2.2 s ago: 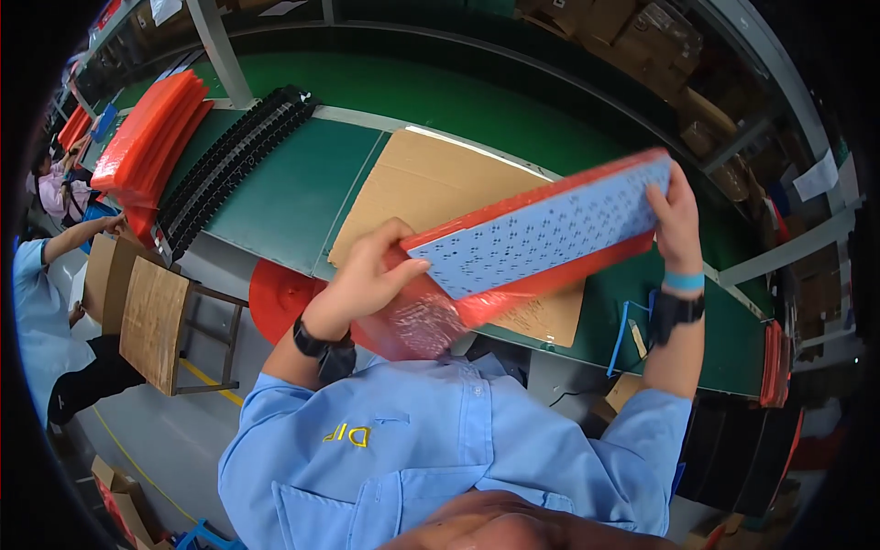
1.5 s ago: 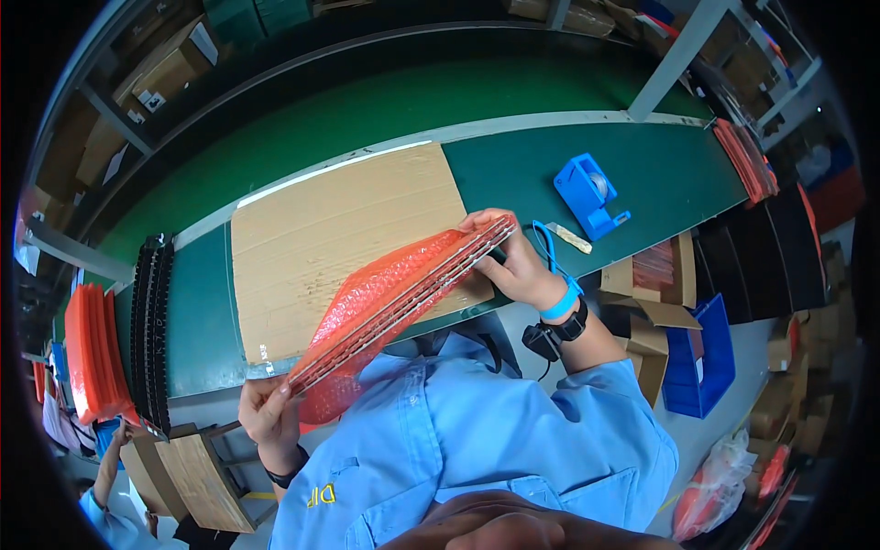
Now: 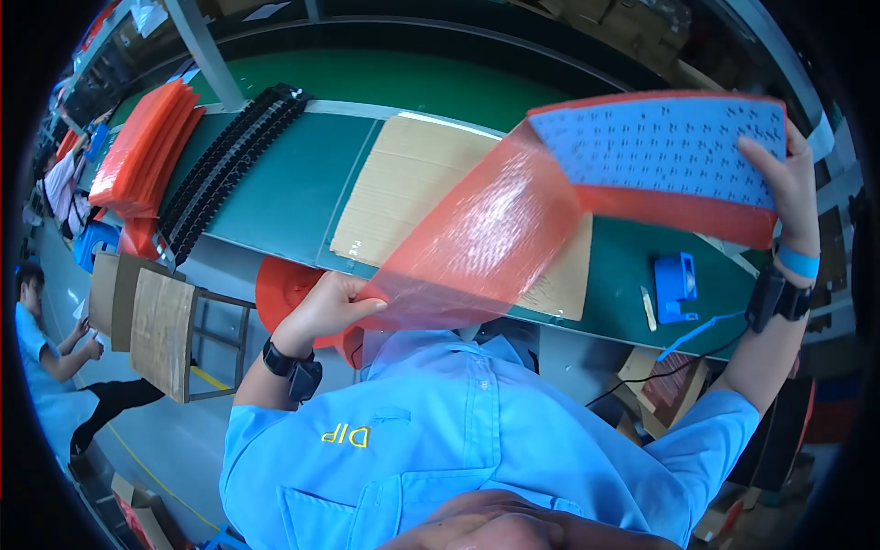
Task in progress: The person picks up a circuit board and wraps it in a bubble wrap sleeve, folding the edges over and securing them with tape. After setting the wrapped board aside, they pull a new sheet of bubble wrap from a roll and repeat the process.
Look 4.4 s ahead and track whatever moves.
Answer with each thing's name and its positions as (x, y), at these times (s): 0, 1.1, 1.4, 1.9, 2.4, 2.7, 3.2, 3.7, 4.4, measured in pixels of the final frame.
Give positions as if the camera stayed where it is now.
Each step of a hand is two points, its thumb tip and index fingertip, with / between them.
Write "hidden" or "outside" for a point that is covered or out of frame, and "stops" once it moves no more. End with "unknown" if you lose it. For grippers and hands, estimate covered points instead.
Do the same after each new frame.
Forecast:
stack of circuit boards in red bubble wrap: (663, 158) (527, 230) (519, 236) (512, 233) (521, 229) (524, 224) (524, 222) (528, 220) (532, 217)
red bubble wrap strip from roll: (474, 247) (437, 313) (412, 309) (384, 303) (368, 369) (407, 321) (414, 321) (446, 319) (460, 312)
left hand: (383, 306)/(387, 300) (397, 327)/(395, 313) (353, 303)/(349, 301) (322, 298)/(325, 292) (265, 399)/(262, 388) (363, 299)/(362, 278) (429, 282)/(420, 276) (451, 252)/(458, 242) (457, 257)/(458, 264)
right hand: (737, 141)/(735, 117) (463, 281)/(475, 243) (465, 277)/(476, 240) (466, 274)/(474, 239) (465, 271)/(476, 239) (459, 274)/(466, 236) (458, 271)/(460, 227) (470, 256)/(479, 221) (467, 272)/(480, 253)

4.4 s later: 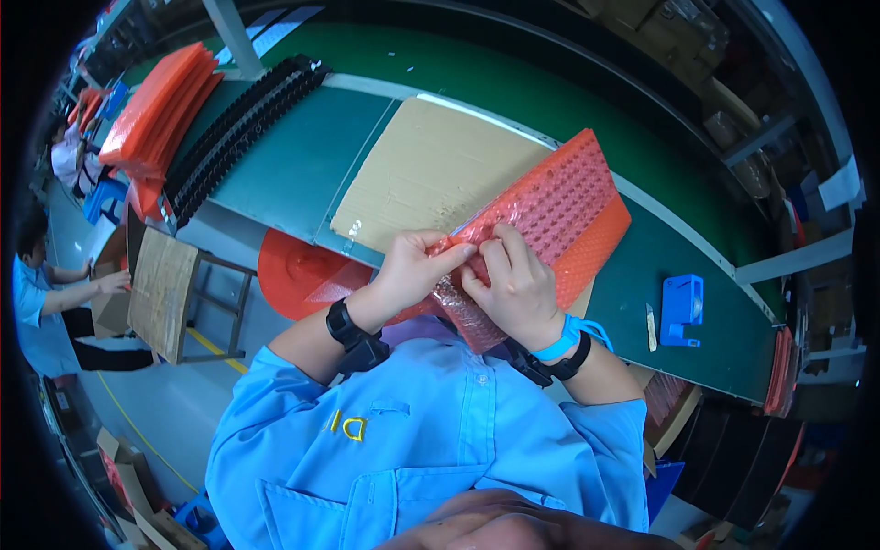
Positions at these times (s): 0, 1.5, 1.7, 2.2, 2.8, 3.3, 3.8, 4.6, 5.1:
stack of circuit boards in red bubble wrap: (547, 220) (508, 267) (508, 266) (507, 269) (491, 263) (547, 220) (548, 206) stops
red bubble wrap strip from roll: (461, 309) (409, 316) (409, 315) (406, 321) (384, 310) (393, 305) (433, 286) (424, 250) (424, 250)
white circuit board: (285, 27) (285, 27) (285, 27) (285, 27) (285, 27) (285, 27) (285, 27) (408, 42) (389, 90)
left hand: (465, 252)/(465, 259) (362, 287)/(367, 264) (362, 286)/(367, 263) (362, 287)/(366, 265) (374, 290)/(376, 261) (449, 224)/(425, 216) (458, 217)/(428, 221) (397, 76)/(367, 52) (327, 71)/(373, 93)
right hand: (473, 269)/(489, 251) (574, 286)/(585, 286) (576, 287)/(583, 288) (575, 283)/(585, 272) (582, 274)/(613, 247) (618, 188)/(623, 167) (475, 246)/(482, 209) (467, 257)/(472, 225) (465, 253)/(471, 228)

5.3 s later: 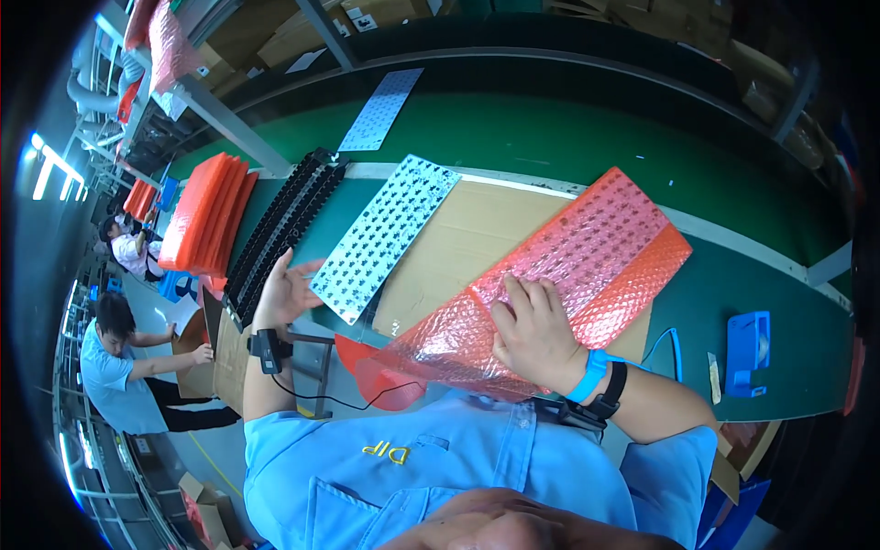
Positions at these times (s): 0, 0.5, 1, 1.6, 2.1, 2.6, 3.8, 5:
stack of circuit boards in red bubble wrap: (588, 261) (587, 258) (586, 256) (580, 333) (580, 333) (584, 294) (590, 273) (557, 374)
red bubble wrap strip from roll: (433, 351) (433, 351) (433, 351) (433, 351) (433, 351) (433, 351) (458, 373) (421, 413)
white circuit board: (381, 109) (399, 106) (461, 96) (576, 237) (581, 254) (566, 261) (581, 245) hidden
left hand: (290, 243)/(321, 246) (396, 145)/(361, 128) (418, 145)/(395, 133) (479, 332)/(442, 264) (482, 286)/(491, 262) (479, 297)/(473, 268) (486, 291)/(477, 271) (418, 378)/(391, 361)
right hand: (503, 331)/(503, 306) (503, 331)/(502, 305) (494, 332)/(500, 303) (608, 228)/(596, 227) (635, 264)/(613, 226) (637, 219)/(653, 188) (645, 171)/(644, 163) (648, 378)/(672, 375)

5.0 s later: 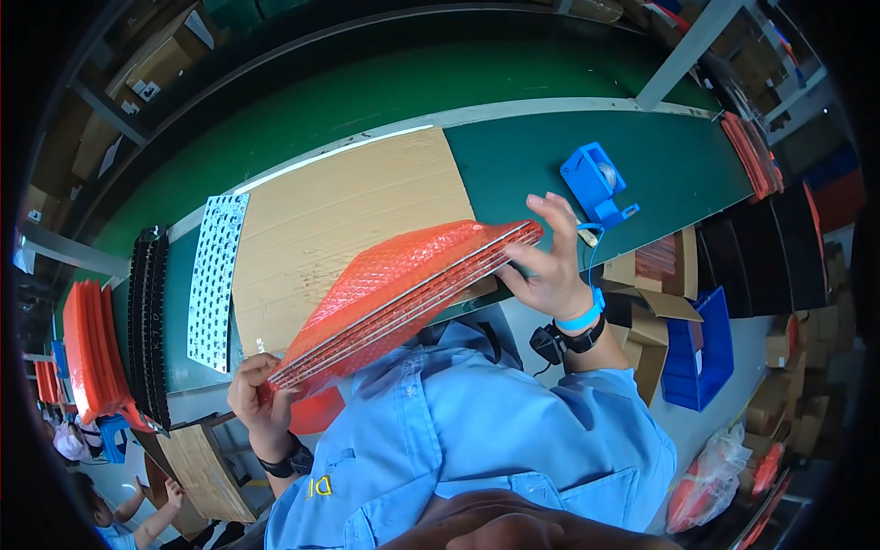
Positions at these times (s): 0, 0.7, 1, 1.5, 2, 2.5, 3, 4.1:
stack of circuit boards in red bubble wrap: (406, 302) (388, 298) (377, 292) (368, 303) (371, 303) (372, 305) (445, 80) (381, 145)
red bubble wrap strip from roll: (316, 406) (292, 416) (263, 430) (262, 417) (267, 415) (260, 414) (327, 288) (337, 314)
left hand: (299, 378)/(271, 378) (295, 368)/(270, 363) (290, 374)/(266, 367) (287, 374)/(263, 378) (286, 370)/(270, 376) (279, 368)/(252, 365) (307, 348)/(302, 336) (325, 320)/(318, 295)
right hand: (500, 258)/(509, 239) (495, 260)/(484, 216) (519, 229)/(509, 186) (497, 258)/(493, 232) (495, 264)/(491, 235) (504, 266)/(499, 232) (513, 5)/outside (357, 222)/(350, 187)

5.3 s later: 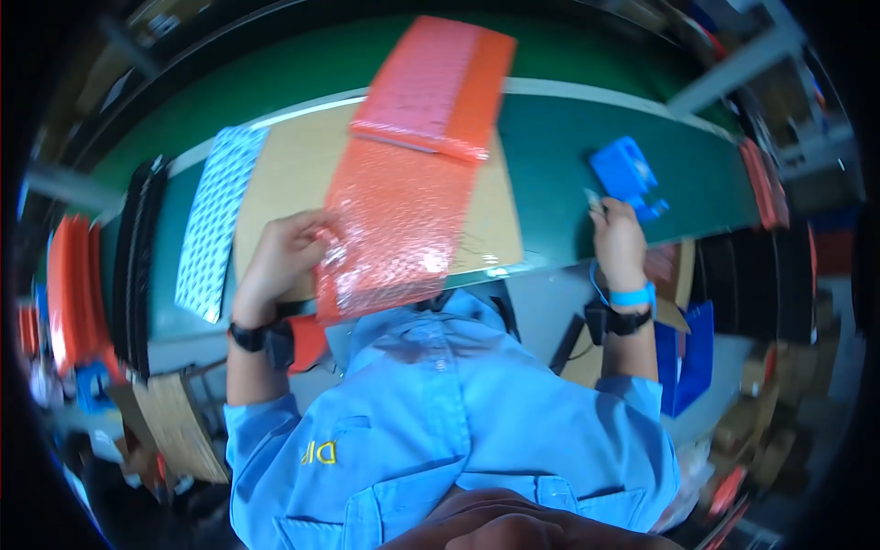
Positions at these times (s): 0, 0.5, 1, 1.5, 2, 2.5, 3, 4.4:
stack of circuit boards in red bubble wrap: (437, 85) (437, 85) (437, 85) (437, 85) (437, 85) (437, 85) (437, 85) (404, 160)
red bubble wrap strip from roll: (392, 234) (367, 238) (377, 252) (373, 250) (360, 288) (275, 371) (310, 279) (385, 312)
small utility knife: (595, 205) (410, 208) (412, 243) (505, 213) (581, 191) stops
left hand: (322, 245)/(330, 212) (326, 241)/(288, 173) (329, 239)/(289, 173) (328, 246)/(311, 231) (311, 267)/(301, 266) (245, 387)/(247, 392) (307, 227)/(313, 213) (383, 252)/(386, 232)
right hand: (599, 213)/(605, 208) (438, 210)/(442, 197) (440, 250)/(441, 244) (520, 206)/(518, 168) (340, 208)/(317, 175) (347, 238)/(328, 195) (392, 264)/(387, 217) (632, 144)/(634, 150)

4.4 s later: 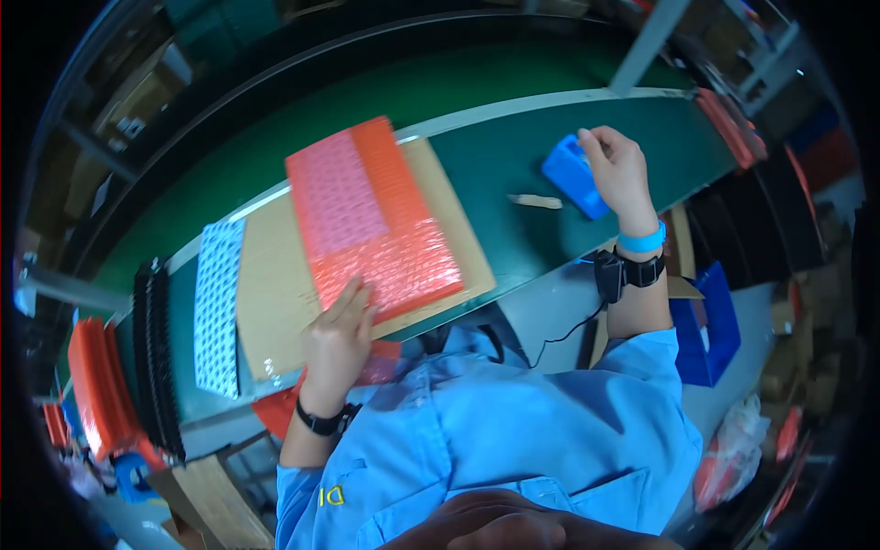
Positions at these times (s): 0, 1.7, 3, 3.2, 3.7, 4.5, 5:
stack of circuit boards in red bubble wrap: (369, 220) (373, 221) (377, 219) (378, 216) (394, 205) (403, 187) (184, 412)
left hand: (368, 308)/(366, 290) (362, 302)/(363, 288) (366, 303)/(366, 275) (367, 304)/(365, 275) (405, 315)/(377, 268) (319, 339)/(330, 299) (214, 501)/(195, 466)
right hand: (573, 139)/(579, 145) (637, 205)/(648, 223) (370, 256)/(374, 225) (376, 242)/(379, 205) (327, 144)/(345, 121) (497, 116)/(472, 117) (328, 207)/(312, 217)

